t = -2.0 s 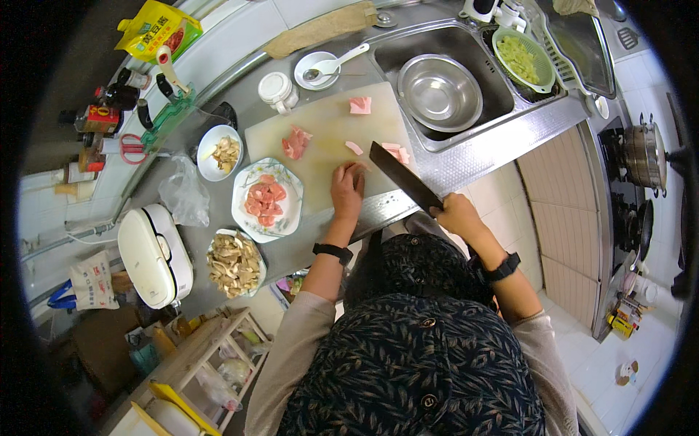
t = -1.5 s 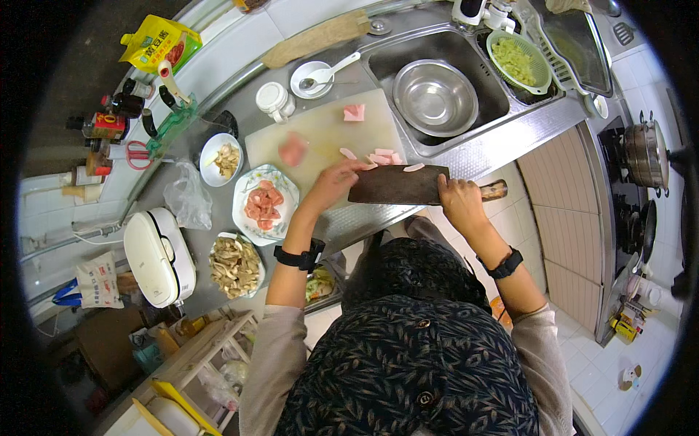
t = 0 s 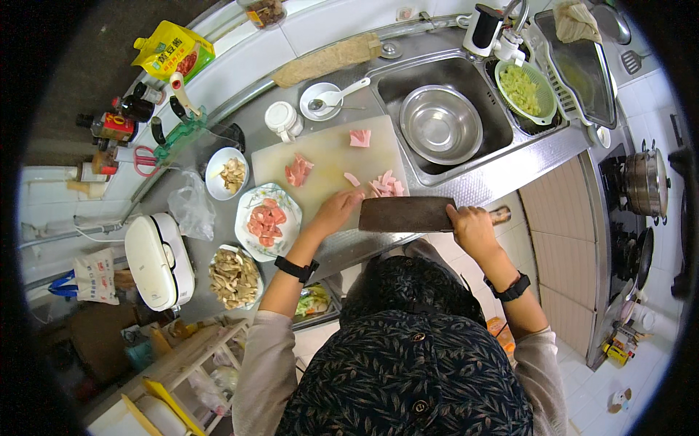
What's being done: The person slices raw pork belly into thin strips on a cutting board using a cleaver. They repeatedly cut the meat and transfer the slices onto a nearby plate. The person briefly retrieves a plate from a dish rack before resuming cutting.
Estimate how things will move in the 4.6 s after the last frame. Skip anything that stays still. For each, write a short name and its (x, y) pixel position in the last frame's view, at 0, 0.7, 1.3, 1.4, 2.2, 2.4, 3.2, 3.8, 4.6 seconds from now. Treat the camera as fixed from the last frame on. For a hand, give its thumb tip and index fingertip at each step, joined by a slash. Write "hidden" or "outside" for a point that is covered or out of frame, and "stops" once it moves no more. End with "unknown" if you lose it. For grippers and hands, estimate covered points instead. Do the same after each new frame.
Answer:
dark steel cleaver with wooden handle: (419, 215) (414, 196) (426, 198) (420, 201) (421, 193) (422, 195) (397, 205) (324, 221) (374, 195)
bunch of pale fatty pork strips: (386, 185) (384, 191) (379, 194) (380, 195) (384, 191) (384, 191) (368, 188) (283, 211) (287, 213)
left hand: (356, 199)/(360, 194) (390, 219)/(367, 179) (387, 220)/(361, 182) (388, 219)/(362, 181) (280, 217)/(272, 209) (283, 232)/(277, 221) (388, 192)/(368, 178) (291, 209)/(285, 203) (292, 214)/(288, 206)
right hand: (455, 222)/(452, 208) (433, 223)/(441, 230) (436, 214)/(448, 231) (430, 217)/(444, 232) (432, 212)/(447, 226) (431, 213)/(445, 226) (408, 216)/(420, 232) (336, 226)/(350, 229) (394, 207)/(409, 220)

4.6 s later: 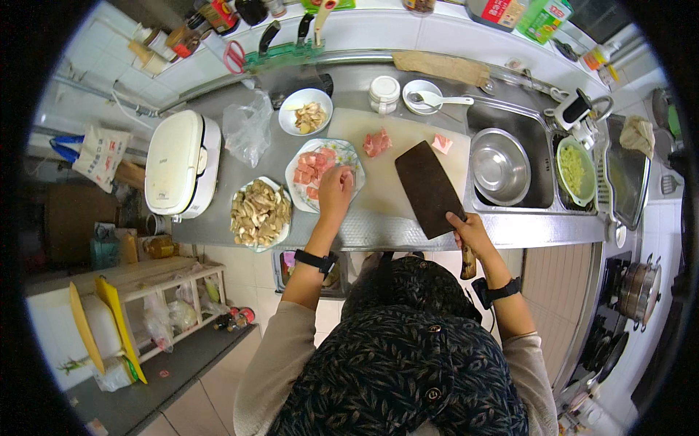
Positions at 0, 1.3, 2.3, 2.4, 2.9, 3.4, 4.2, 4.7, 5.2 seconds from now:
dark steel cleaver with wooden handle: (434, 196) (449, 214) (448, 216) (446, 214) (452, 218) (434, 217) (437, 221) (431, 211) (414, 196)
reddish pork belly chunk: (377, 143) (400, 178) (403, 191) (413, 194) stops
left hand: (350, 179)/(349, 170) (403, 180)/(398, 174) (404, 202)/(397, 183) (411, 206)/(405, 187) (413, 203)/(408, 189) (415, 205)/(421, 194) (412, 212)/(414, 199) stops
right hand: (447, 214)/(454, 231) (459, 237)/(464, 248) (466, 244)/(469, 246) (466, 244)/(467, 244) (469, 243)/(471, 246) (461, 250)/(461, 242) (466, 257)/(465, 242) (459, 247)/(461, 250) (443, 229)/(443, 231)

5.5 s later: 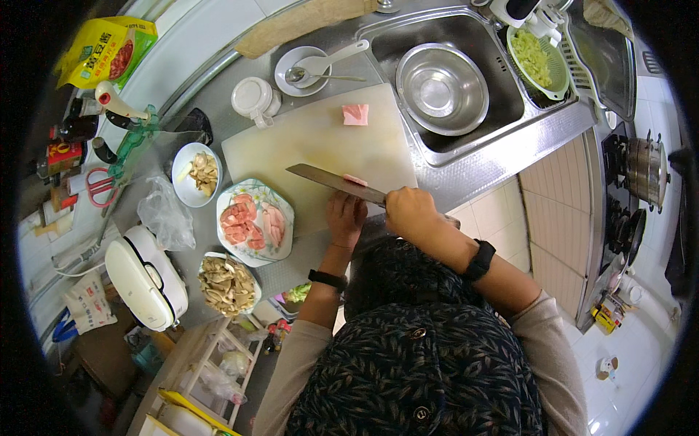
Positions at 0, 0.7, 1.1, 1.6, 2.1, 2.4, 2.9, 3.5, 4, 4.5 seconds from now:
dark steel cleaver with wooden handle: (345, 185) (338, 180) (368, 189) (369, 175) (388, 207) (368, 196) (325, 177) (365, 191) (373, 199) (392, 212)
right hand: (395, 212)/(398, 211) (387, 202)/(390, 201) (413, 218)/(416, 216) (406, 204)/(410, 201) (437, 236)/(437, 233) (414, 222)/(417, 221) (372, 200)/(378, 196) (408, 216)/(411, 213) (420, 226)/(423, 225) (442, 241)/(443, 237)

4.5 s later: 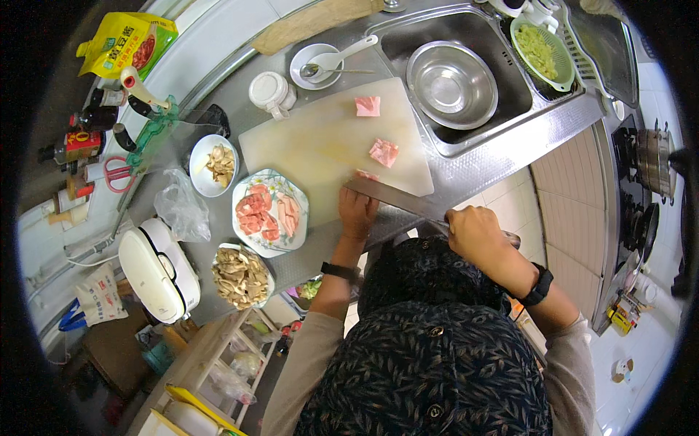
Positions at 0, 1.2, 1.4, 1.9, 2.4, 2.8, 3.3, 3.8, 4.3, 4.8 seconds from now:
dark steel cleaver with wooden handle: (405, 202) (388, 169) (387, 178) (400, 202) (381, 193) (363, 184) (369, 162) (368, 179) (396, 203) (377, 190)
right hand: (456, 229)/(457, 225) (425, 192)/(430, 190) (429, 204)/(433, 202) (449, 228)/(451, 227) (431, 217)/(433, 216) (408, 207)/(412, 207) (400, 183)/(413, 184) (415, 201)/(415, 198) (446, 229)/(446, 226) (426, 216)/(429, 215)

